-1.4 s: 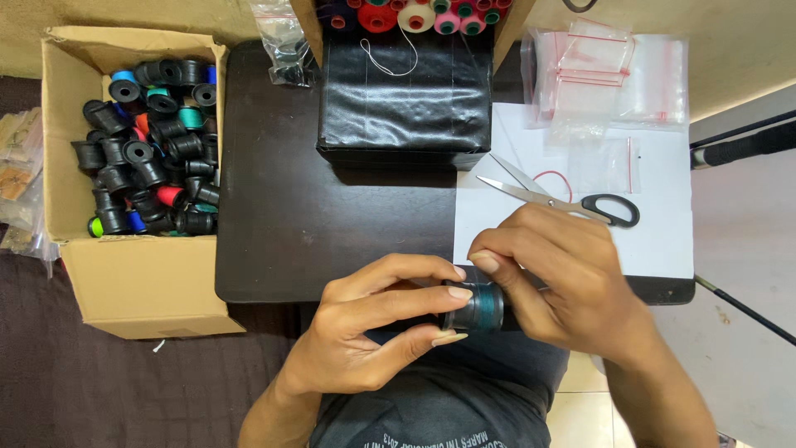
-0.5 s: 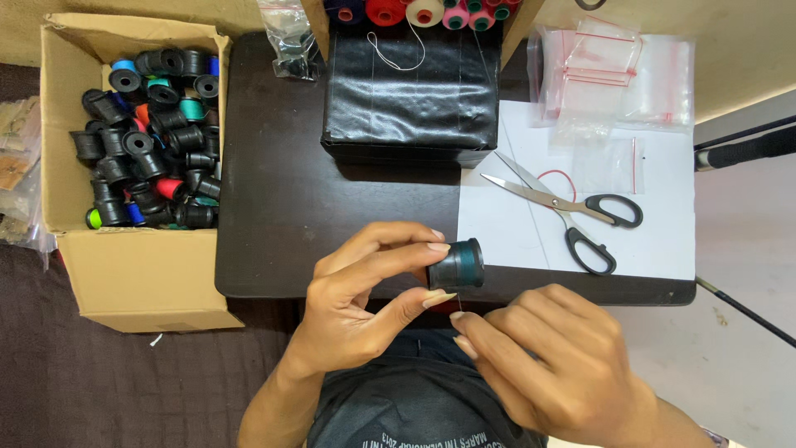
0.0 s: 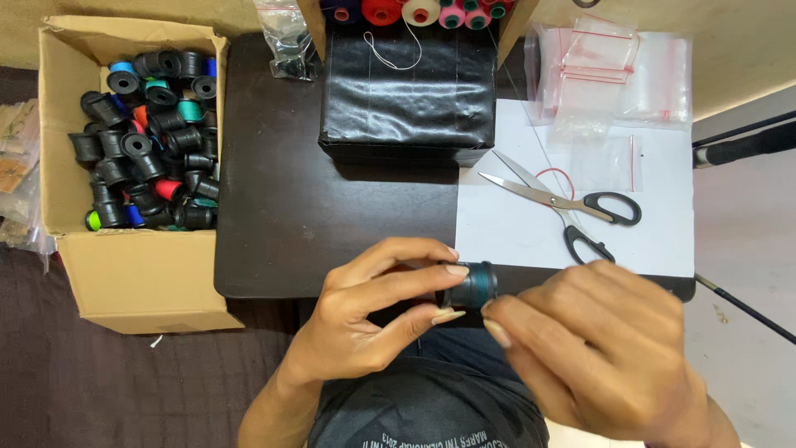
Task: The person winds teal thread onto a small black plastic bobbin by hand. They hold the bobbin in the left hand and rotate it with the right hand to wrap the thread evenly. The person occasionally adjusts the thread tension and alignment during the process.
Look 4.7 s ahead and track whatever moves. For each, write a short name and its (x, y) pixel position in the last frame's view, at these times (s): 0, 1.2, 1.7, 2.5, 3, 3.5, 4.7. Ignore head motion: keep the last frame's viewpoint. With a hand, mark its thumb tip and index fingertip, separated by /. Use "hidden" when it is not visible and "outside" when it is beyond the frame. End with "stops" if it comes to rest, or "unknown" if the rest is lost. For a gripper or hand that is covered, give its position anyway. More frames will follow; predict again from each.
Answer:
black plastic bobbin with teal thread: (470, 286) (454, 267) (465, 284) (477, 307) (459, 274) (469, 292) (468, 294)
left hand: (437, 306)/(455, 274) (426, 292)/(435, 252) (433, 303)/(450, 272) (442, 327)/(462, 298) (430, 297)/(443, 261) (433, 313)/(454, 279) (433, 314)/(448, 284)
right hand: (502, 311)/(503, 312) (448, 324)/(439, 302) (488, 335)/(491, 315) (498, 234)/(494, 247) (460, 302)/(461, 306) (494, 319)/(500, 320) (485, 245)/(470, 256)

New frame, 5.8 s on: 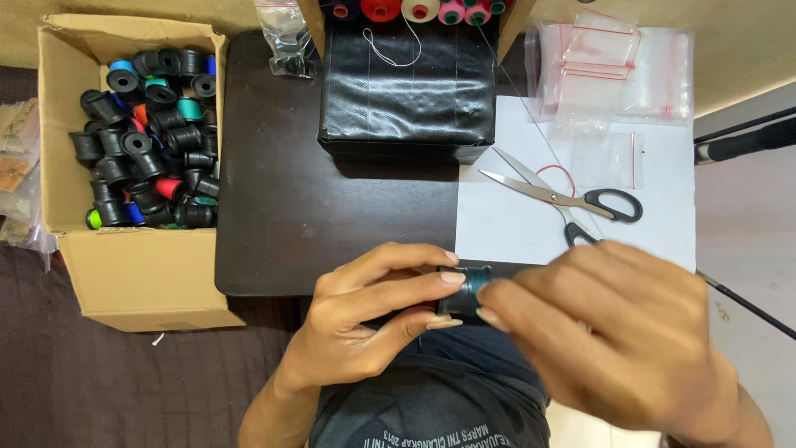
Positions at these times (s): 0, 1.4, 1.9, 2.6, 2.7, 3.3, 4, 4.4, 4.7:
black plastic bobbin with teal thread: (464, 291) (453, 262) (466, 292) (477, 308) (477, 305) (457, 273) (471, 288) (475, 304) (478, 308)
left hand: (437, 312)/(450, 279) (432, 287)/(431, 254) (438, 317)/(448, 285) (449, 328)/(457, 303) (448, 327)/(456, 303) (434, 299)/(436, 265) (440, 309)/(452, 282) (449, 321)/(459, 299) (448, 329)/(459, 305)
right hand: (496, 305)/(502, 299) (455, 320)/(458, 312) (491, 320)/(495, 303) (488, 243)/(486, 249) (486, 245)/(481, 249) (452, 314)/(460, 313) (486, 333)/(495, 331) (505, 271)/(499, 276) (497, 246)/(490, 256)

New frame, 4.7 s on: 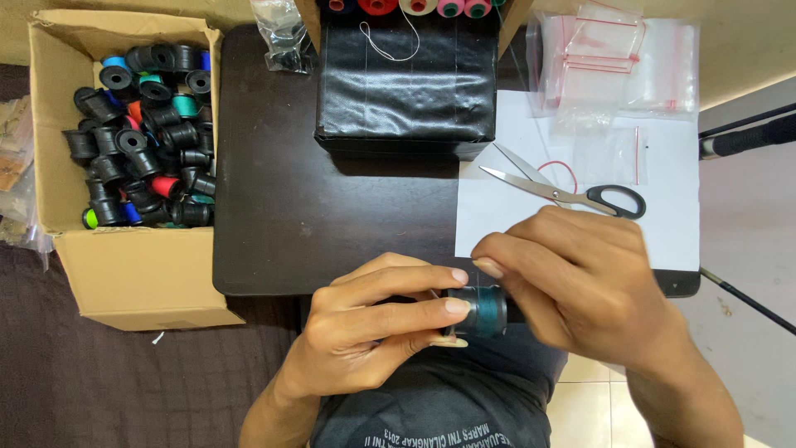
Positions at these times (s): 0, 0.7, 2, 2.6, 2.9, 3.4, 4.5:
black plastic bobbin with teal thread: (476, 311) (449, 273) (467, 311) (455, 285) (459, 294) (474, 317) (459, 283)
left hand: (447, 332)/(457, 308) (424, 299)/(430, 267) (436, 331)/(445, 307) (426, 305)/(435, 281) (429, 316)/(437, 288) (446, 334)/(454, 311) (428, 304)/(439, 278)
right hand: (496, 248)/(489, 257) (452, 343)/(456, 329) (476, 268)/(452, 266) (454, 349)/(465, 347) (486, 331)/(490, 349) (502, 292)/(504, 298) (462, 349)/(469, 344)

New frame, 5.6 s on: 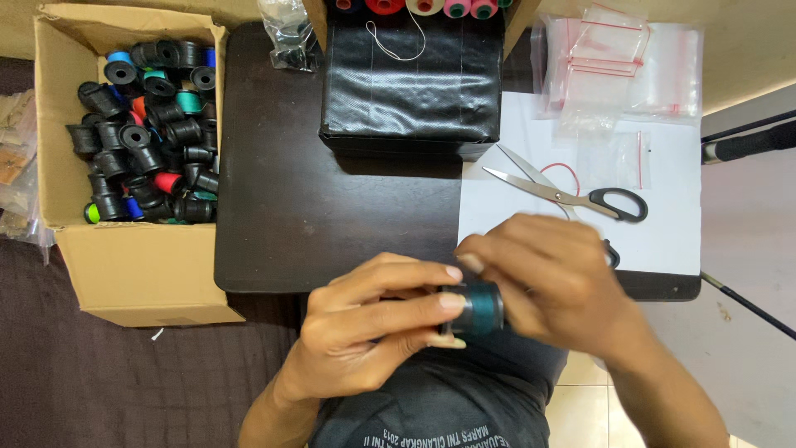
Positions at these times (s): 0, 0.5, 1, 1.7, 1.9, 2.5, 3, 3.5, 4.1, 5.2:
black plastic bobbin with teal thread: (473, 307) (460, 284) (470, 313) (467, 305) (457, 278) (478, 307) (490, 323) (480, 311) (450, 269) (468, 302)
left hand: (440, 332)/(452, 304) (430, 308)/(440, 274) (447, 333)/(458, 307) (438, 329)/(447, 297) (432, 302)/(436, 269) (453, 329)/(461, 302) (458, 341)/(475, 315) (448, 333)/(461, 302) (443, 296)/(432, 258) (450, 328)/(447, 295)
right hand: (483, 256)/(467, 259) (462, 354)/(466, 341) (498, 321)/(507, 320) (483, 276)/(459, 265) (456, 305)/(454, 301) (504, 339)/(503, 337) (515, 266)/(510, 279) (505, 268)/(469, 274) (469, 344)/(474, 337) (491, 264)/(463, 262)

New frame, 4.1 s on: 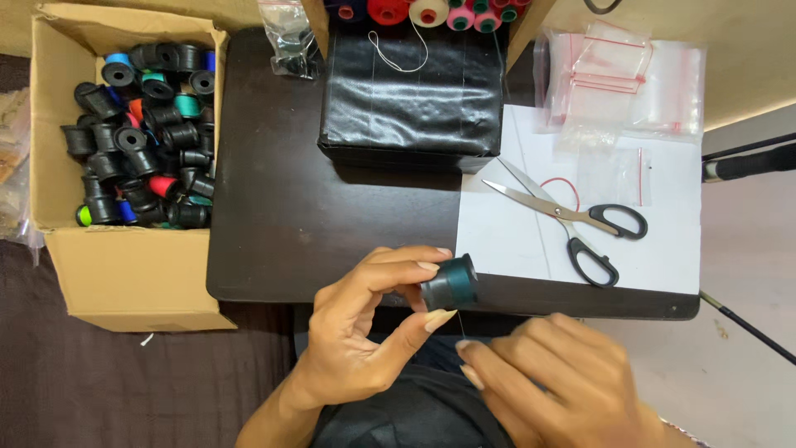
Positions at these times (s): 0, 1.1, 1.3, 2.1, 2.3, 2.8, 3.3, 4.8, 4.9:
black plastic bobbin with teal thread: (450, 285) (468, 320) (457, 306) (471, 327) (472, 331) (482, 337) (457, 281) (529, 262) (533, 258)
left hand: (442, 312)/(431, 274) (448, 346)/(447, 312) (437, 334)/(437, 297) (444, 354)/(461, 319) (445, 360)/(461, 322) (450, 363)/(468, 330) (448, 313)/(433, 269) (504, 288)/(516, 244) (509, 284)/(520, 239)
right hand: (468, 363)/(472, 355) (492, 280)/(463, 277) (472, 315)/(478, 328) (516, 309)/(508, 326) (508, 310)/(507, 328) (494, 268)/(489, 280) (476, 284)/(476, 287) (574, 243)/(563, 253) (576, 226)/(567, 242)

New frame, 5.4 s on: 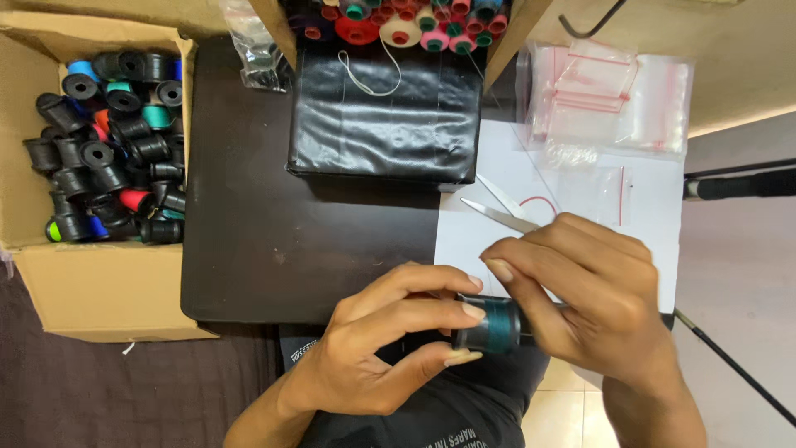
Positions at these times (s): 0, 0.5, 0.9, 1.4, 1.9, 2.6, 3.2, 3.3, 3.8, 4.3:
black plastic bobbin with teal thread: (486, 325) (459, 350) (444, 324) (468, 358) (479, 373) (427, 277) (430, 269) (428, 267) (428, 268) (441, 274)
left hand: (450, 345)/(475, 313) (433, 379)/(437, 345) (423, 350)/(426, 326) (437, 383)/(456, 356) (443, 397)/(462, 373) (401, 287)/(407, 266) (400, 273)/(412, 264) (403, 277)/(409, 261) (420, 289)/(403, 267) (437, 302)/(424, 272)
right hand: (501, 251)/(495, 262) (474, 301)/(456, 298) (460, 382)/(459, 370) (512, 370)/(508, 369) (499, 301)/(500, 315) (474, 311)/(470, 316) (474, 326)/(471, 308) (468, 327)/(469, 309) (452, 322)/(459, 303) (468, 300)/(477, 269)

